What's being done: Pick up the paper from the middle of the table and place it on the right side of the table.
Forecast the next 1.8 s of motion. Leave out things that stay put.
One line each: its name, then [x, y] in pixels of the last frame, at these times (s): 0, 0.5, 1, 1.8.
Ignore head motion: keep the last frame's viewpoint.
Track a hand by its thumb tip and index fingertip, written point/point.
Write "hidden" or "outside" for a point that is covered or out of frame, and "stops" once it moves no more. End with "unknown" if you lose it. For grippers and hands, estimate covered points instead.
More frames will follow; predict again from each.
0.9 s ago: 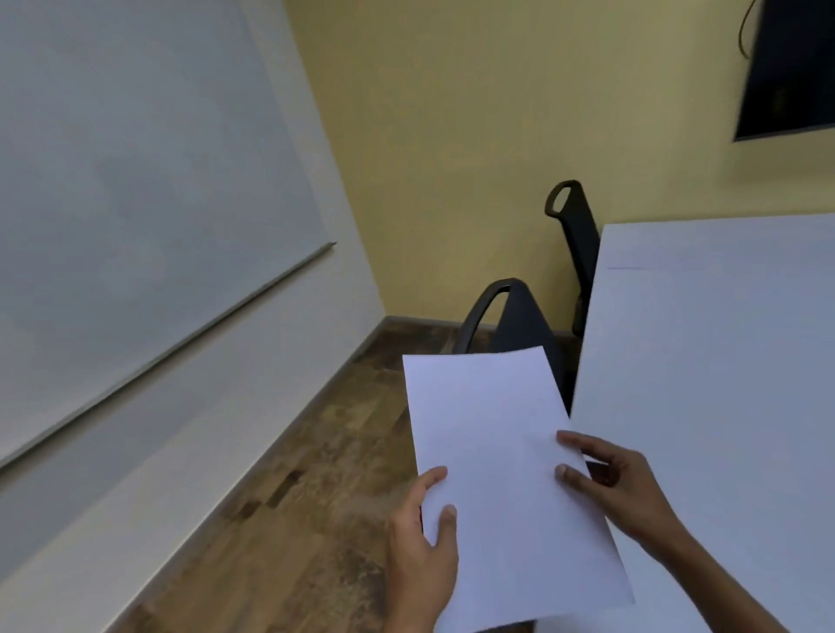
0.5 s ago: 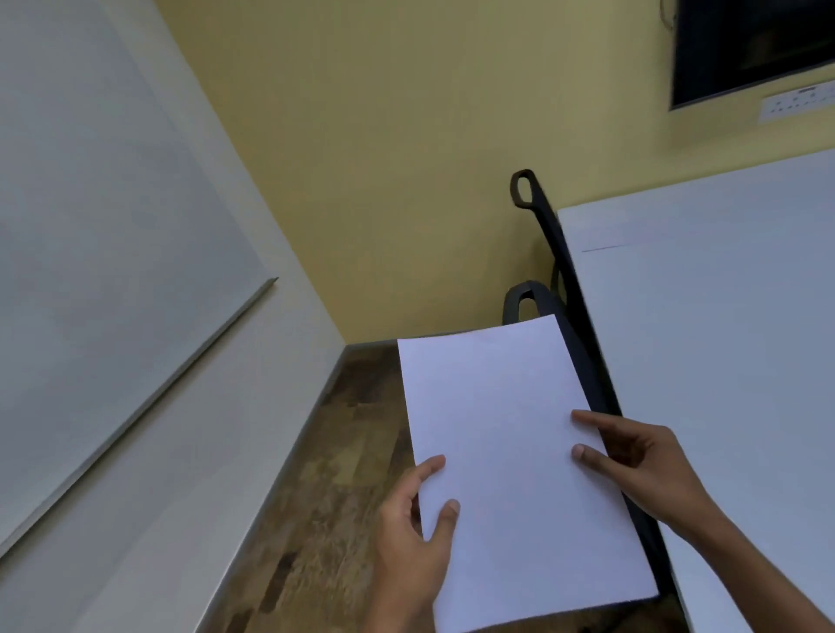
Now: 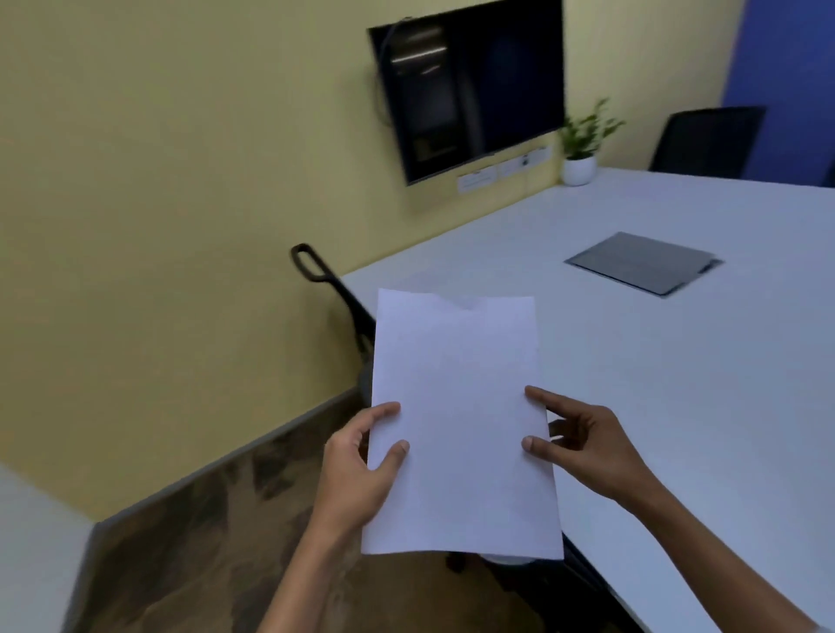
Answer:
white sheet of paper: [461, 423] [515, 375] [567, 385] [588, 426]
left hand: [404, 443]/[402, 406] [467, 364]/[481, 343] [516, 375]/[535, 365] [540, 430]/[565, 404]
right hand: [525, 445]/[526, 389] [545, 419]/[578, 377] [580, 422]/[619, 395] [584, 465]/[636, 444]

